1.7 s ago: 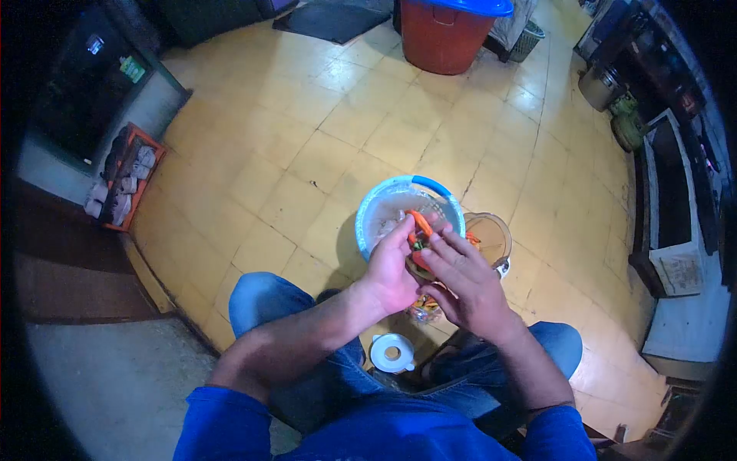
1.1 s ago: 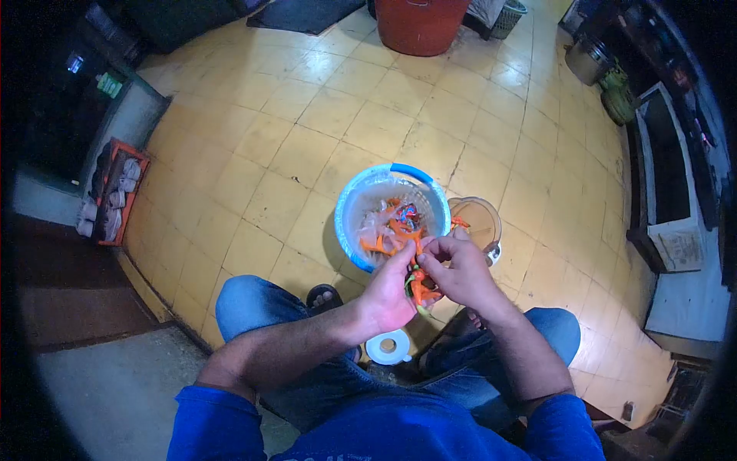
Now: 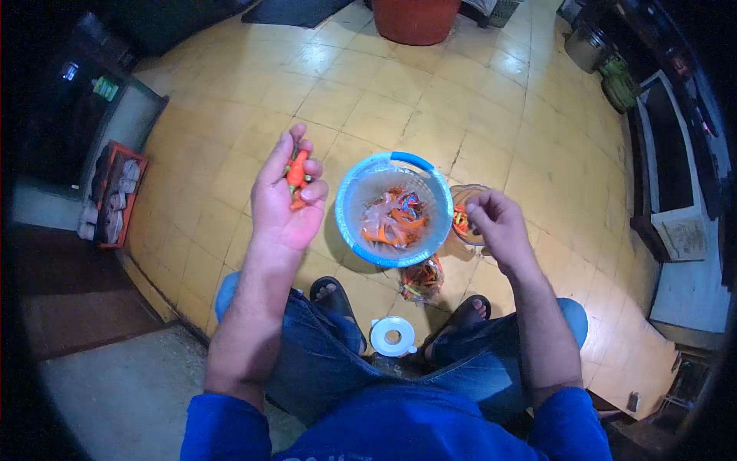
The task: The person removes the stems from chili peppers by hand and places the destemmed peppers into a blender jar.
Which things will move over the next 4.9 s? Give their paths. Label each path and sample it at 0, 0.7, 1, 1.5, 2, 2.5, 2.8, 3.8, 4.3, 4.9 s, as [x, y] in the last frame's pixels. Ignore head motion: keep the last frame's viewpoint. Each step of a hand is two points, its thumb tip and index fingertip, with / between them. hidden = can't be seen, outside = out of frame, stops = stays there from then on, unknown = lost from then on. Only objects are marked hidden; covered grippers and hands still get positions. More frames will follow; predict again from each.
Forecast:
handful of chili peppers: [297, 176] [289, 169] [302, 168] [406, 215] [410, 213] [410, 242] [413, 250] [414, 234] [403, 221] [412, 253]
orange chili pepper: hidden hidden hidden [446, 217] [440, 224] [472, 201] hidden hidden hidden hidden
left hand: [286, 138]/[302, 131] [270, 126]/[291, 120] [287, 127]/[302, 121] [428, 216]/[431, 205] [425, 222]/[432, 213] [423, 205]/[440, 211] [404, 194]/[446, 223] [439, 230]/[442, 230] [425, 221]/[427, 217] [413, 200]/[438, 213]
right hand: [469, 205]/[468, 206] [379, 202]/[379, 200] [381, 197]/[378, 191] [462, 217]/[463, 220] [469, 218]/[467, 223] [470, 211]/[469, 192] [460, 234]/[457, 210] [451, 217]/[452, 213] [442, 214]/[441, 200] [433, 246]/[427, 233]

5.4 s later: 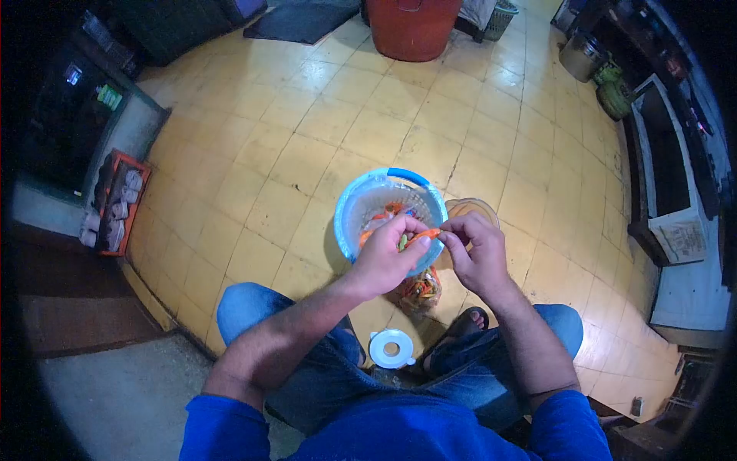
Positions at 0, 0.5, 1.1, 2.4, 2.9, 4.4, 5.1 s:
handful of chili peppers: [404, 242] [383, 220] [409, 247] [397, 232] [385, 223] [397, 268] [403, 231]
left hand: [428, 240]/[427, 233] [404, 217]/[408, 208] [434, 257]/[429, 226] [412, 228]/[414, 212] [402, 216]/[405, 209] [389, 207]/[420, 215] [425, 234]/[423, 223]
right hand: [445, 234]/[449, 228] [434, 227]/[431, 209] [440, 247]/[435, 224] [431, 237]/[433, 235] [437, 237]/[425, 221] [415, 256]/[414, 248] [436, 228]/[436, 220]

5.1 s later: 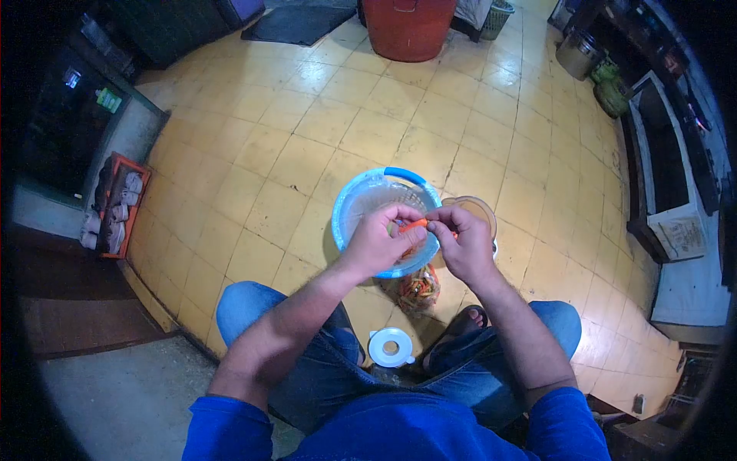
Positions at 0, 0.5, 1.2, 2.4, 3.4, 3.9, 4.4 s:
handful of chili peppers: [398, 228] [397, 237] [395, 249] [389, 246] hidden hidden hidden
left hand: [421, 231]/[418, 220] [401, 240]/[403, 234] [382, 194]/[413, 197] [372, 192]/[399, 192] [421, 238]/[421, 229] [418, 225]/[410, 200] [355, 172]/[362, 165]
right hand: [431, 225]/[431, 217] [419, 241]/[418, 237] [455, 225]/[455, 210] [470, 216]/[472, 208] [435, 224]/[433, 222] [441, 224]/[439, 212] [410, 306]/[414, 299]

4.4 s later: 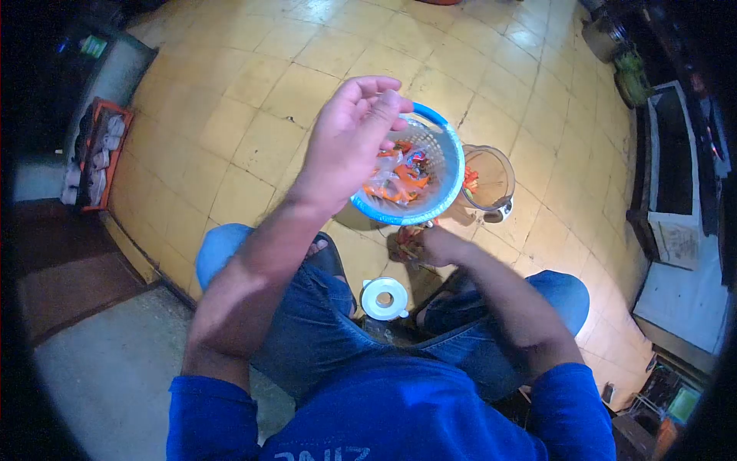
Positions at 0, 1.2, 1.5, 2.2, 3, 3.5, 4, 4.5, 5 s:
handful of chili peppers: hidden hidden [436, 234] [458, 197] [440, 175] [424, 159] [424, 162] [424, 168] [406, 145]
left hand: [393, 90]/[396, 87] [394, 89]/[406, 93] [397, 101]/[411, 109] [470, 209]/[474, 206] [448, 177]/[452, 173] [434, 159]/[437, 157] [431, 154]/[444, 154] [428, 160]/[447, 164] [414, 146]/[412, 145]
right hand: [414, 258]/[417, 250] [420, 232]/[421, 230] [433, 238]/[436, 234] [485, 197]/[486, 179] [478, 175]/[473, 177] [453, 174]/[446, 155] [480, 185]/[482, 170] [445, 205]/[445, 192] [449, 194]/[439, 169]

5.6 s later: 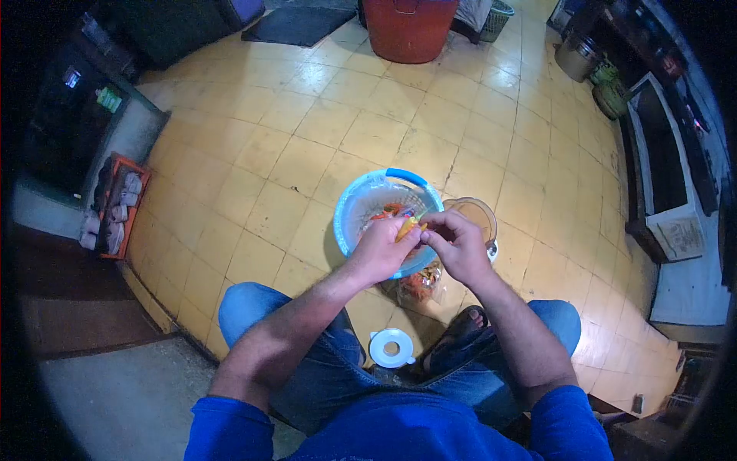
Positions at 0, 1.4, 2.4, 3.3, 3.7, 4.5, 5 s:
handful of chili peppers: [405, 229] [389, 216] hidden hidden hidden hidden hidden
handful of chili peppers: hidden hidden hidden hidden [406, 292] [414, 260] [414, 263]
left hand: [418, 230]/[419, 231] [396, 222]/[384, 208] [383, 191]/[383, 173] [387, 192]/[392, 178] [387, 187]/[395, 181] [410, 219]/[446, 235] [410, 226]/[435, 233]
right hand: [424, 234]/[427, 222] [432, 226]/[426, 207] [430, 286]/[424, 282] [402, 296]/[401, 277] [407, 294]/[408, 284] [425, 269]/[419, 252] [440, 259]/[434, 235]

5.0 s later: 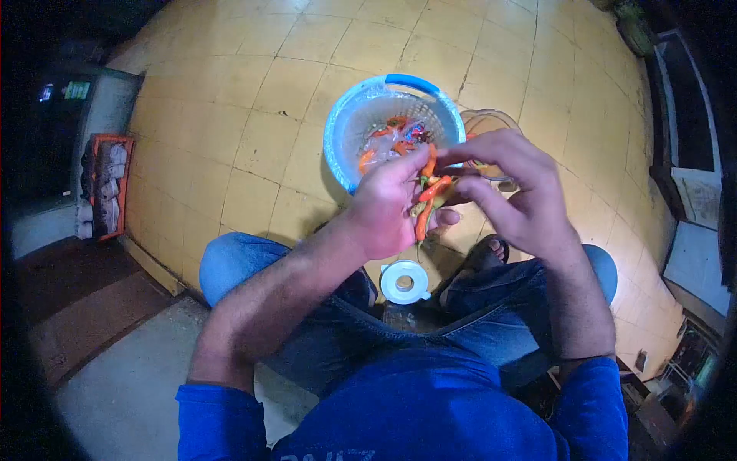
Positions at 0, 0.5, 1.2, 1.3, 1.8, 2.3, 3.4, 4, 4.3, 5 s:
handful of chili peppers: [428, 196] [421, 213] [417, 191] [416, 193] [408, 162] [391, 150] [417, 183] [417, 170] [408, 177] [422, 192]
left hand: [421, 144]/[457, 153] [425, 149]/[449, 154] [434, 146]/[448, 155] [433, 145]/[445, 152] [438, 152]/[442, 155] [418, 135]/[420, 141] [399, 124]/[445, 139] [451, 166]/[444, 160] [444, 163]/[443, 168] [397, 131]/[440, 152]
right hand: [467, 193]/[458, 157] [447, 201]/[437, 176] [480, 135]/[475, 127] [476, 139]/[471, 132] [475, 137]/[473, 136] [485, 116]/[482, 109] [463, 139]/[464, 125] [453, 151]/[455, 151] [452, 147]/[454, 144] [500, 133]/[492, 116]

